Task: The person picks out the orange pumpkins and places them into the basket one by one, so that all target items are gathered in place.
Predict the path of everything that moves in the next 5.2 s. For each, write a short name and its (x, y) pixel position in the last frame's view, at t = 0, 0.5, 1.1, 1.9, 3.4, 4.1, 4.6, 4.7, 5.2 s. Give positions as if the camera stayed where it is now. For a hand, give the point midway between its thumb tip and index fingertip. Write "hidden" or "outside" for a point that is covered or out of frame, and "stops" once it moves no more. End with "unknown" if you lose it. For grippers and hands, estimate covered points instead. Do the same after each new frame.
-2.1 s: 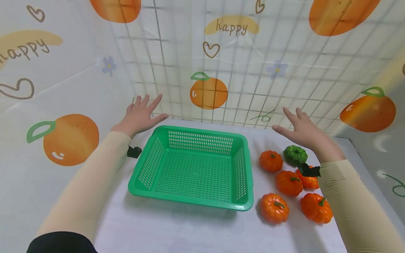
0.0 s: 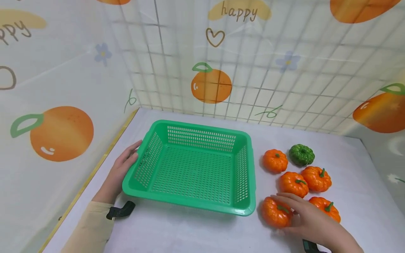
small orange pumpkin: (277, 212) (276, 212) (283, 193) (278, 162) (221, 140) (188, 143) (179, 144) (177, 144) (174, 149)
right hand: (271, 212) (270, 211) (278, 191) (274, 161) (216, 141) (187, 145) (177, 143) (176, 144) (173, 149)

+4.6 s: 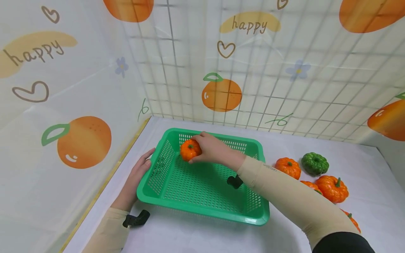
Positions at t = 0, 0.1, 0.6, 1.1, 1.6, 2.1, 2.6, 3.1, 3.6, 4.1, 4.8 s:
small orange pumpkin: (190, 150) (189, 151) (186, 156) stops
right hand: (189, 150) (188, 151) (184, 156) (184, 157) (183, 157) (184, 154) (190, 136) (210, 132) (231, 140) (256, 153) (297, 174)

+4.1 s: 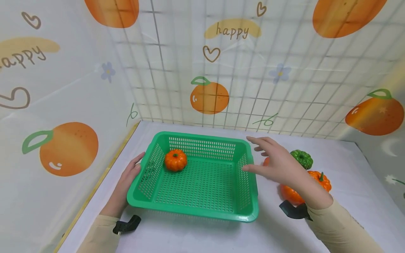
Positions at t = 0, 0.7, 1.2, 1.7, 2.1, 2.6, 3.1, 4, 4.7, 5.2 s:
small orange pumpkin: (327, 214) (327, 214) (327, 214) (327, 214) (327, 214) (327, 217) (327, 216) (328, 194) (292, 165) (264, 157)
right hand: (243, 152) (282, 171) (306, 185) (326, 200) (329, 205) (322, 209) (323, 209) (324, 189) (288, 161) (260, 155)

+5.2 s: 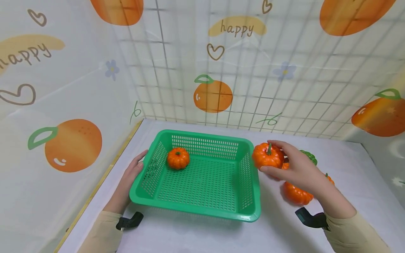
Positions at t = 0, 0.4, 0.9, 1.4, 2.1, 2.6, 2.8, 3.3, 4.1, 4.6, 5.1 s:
small orange pumpkin: (268, 157) (239, 153) (216, 153) (198, 160) (177, 172) (165, 181) (164, 184) (164, 185) stops
right hand: (263, 154) (235, 151) (212, 152) (194, 160) (173, 172) (164, 180) (162, 183) (163, 184) (166, 176) (173, 167) (190, 155)

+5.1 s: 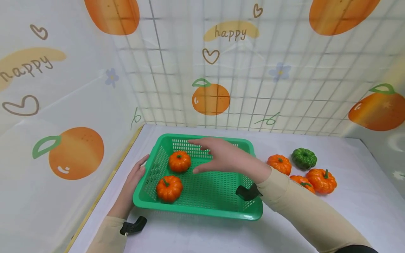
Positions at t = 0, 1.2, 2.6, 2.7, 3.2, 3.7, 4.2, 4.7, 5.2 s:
right hand: (190, 157) (246, 151) (302, 175) (305, 176) (304, 179) (307, 182) (299, 185) stops

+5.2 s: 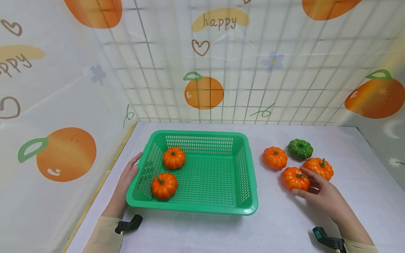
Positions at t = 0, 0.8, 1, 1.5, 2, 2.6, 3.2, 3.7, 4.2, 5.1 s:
small orange pumpkin: (296, 180) (293, 173) (292, 168) (277, 156) (263, 148) (242, 139) (221, 137) (205, 144) (197, 154) (192, 169)
right hand: (294, 178) (294, 172) (292, 167) (278, 155) (265, 147) (245, 138) (223, 136) (205, 142) (196, 152) (193, 168)

